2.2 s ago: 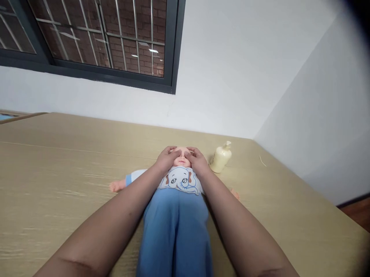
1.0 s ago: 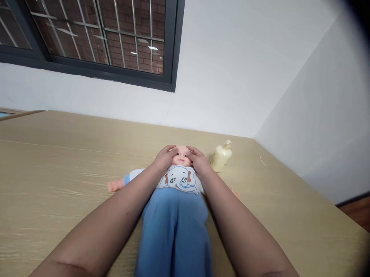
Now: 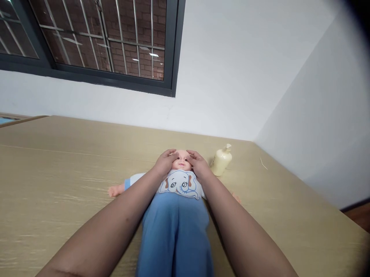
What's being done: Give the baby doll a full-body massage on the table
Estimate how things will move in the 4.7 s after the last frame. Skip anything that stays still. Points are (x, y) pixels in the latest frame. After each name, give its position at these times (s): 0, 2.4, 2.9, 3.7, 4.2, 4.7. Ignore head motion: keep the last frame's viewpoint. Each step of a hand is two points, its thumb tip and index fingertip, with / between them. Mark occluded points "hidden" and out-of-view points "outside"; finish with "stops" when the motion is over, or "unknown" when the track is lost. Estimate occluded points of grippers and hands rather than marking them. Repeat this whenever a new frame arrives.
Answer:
left hand: (180, 154)/(178, 152) (184, 167)/(182, 156) (183, 163)/(181, 154) (181, 161)/(181, 154) (183, 166)/(182, 156) (182, 165)/(182, 156)
right hand: (186, 157)/(186, 152) (182, 168)/(189, 148) (186, 165)/(188, 150) (186, 164)/(185, 150) (181, 168)/(187, 149) (184, 165)/(187, 149)

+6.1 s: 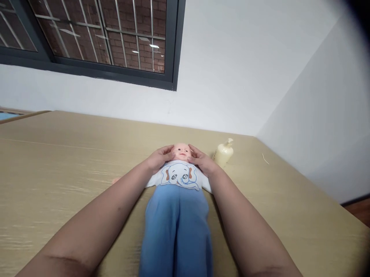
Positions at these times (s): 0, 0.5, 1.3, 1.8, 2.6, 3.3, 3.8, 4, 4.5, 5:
right hand: (187, 161)/(186, 146) (182, 161)/(188, 146) (181, 160)/(190, 163) (189, 154)/(190, 164) (185, 159)/(189, 164) (182, 162)/(190, 163) (186, 158)/(189, 164) (190, 154)/(190, 163) (193, 152)/(194, 160) (207, 173)/(207, 169)

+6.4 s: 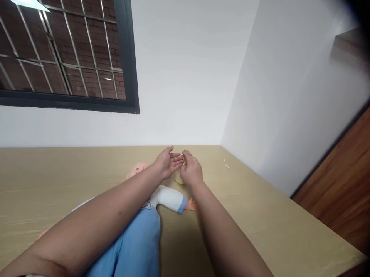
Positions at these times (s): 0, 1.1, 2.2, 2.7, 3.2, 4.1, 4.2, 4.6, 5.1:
baby doll in blue and white outfit: (134, 219) (134, 219) (134, 219) (134, 219) (134, 219) (134, 219) (134, 219) (134, 219) (123, 217)
left hand: (172, 147)/(179, 153) (126, 167)/(144, 166) (127, 167)/(148, 168) (120, 165)/(147, 166) (121, 166)/(147, 167) (125, 166)/(148, 168) (125, 165)/(149, 168) (126, 164)/(137, 168) (122, 177)/(125, 183)
right hand: (184, 165)/(182, 152) (90, 247)/(120, 191) (108, 223)/(131, 181) (97, 236)/(115, 193) (113, 217)/(133, 182) (112, 221)/(133, 187) (114, 224)/(133, 192) (118, 223)/(116, 224) (102, 261)/(89, 256)

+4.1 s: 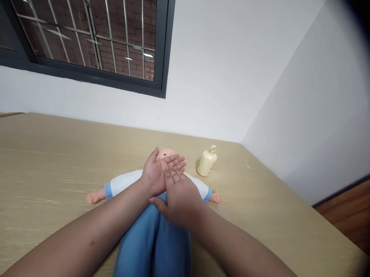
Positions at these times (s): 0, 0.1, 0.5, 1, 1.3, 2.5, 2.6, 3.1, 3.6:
baby doll in blue and white outfit: (157, 211) (157, 211) (157, 211) (150, 195) (146, 195) (160, 197) (159, 198) (156, 198) (152, 195)
left hand: (158, 148)/(178, 155) (159, 148)/(179, 155) (161, 148)/(170, 152) (151, 159)/(153, 164) (151, 160)/(153, 166) (181, 240)/(189, 231) (178, 222)/(189, 216) (158, 167)/(163, 165) (155, 165)/(157, 172)
right hand: (150, 198)/(166, 170) (152, 201)/(166, 175) (161, 202)/(157, 202) (151, 233)/(138, 225) (136, 259)/(125, 225) (184, 173)/(180, 179) (183, 172)/(182, 180) (184, 171)/(183, 180) (143, 239)/(134, 222)

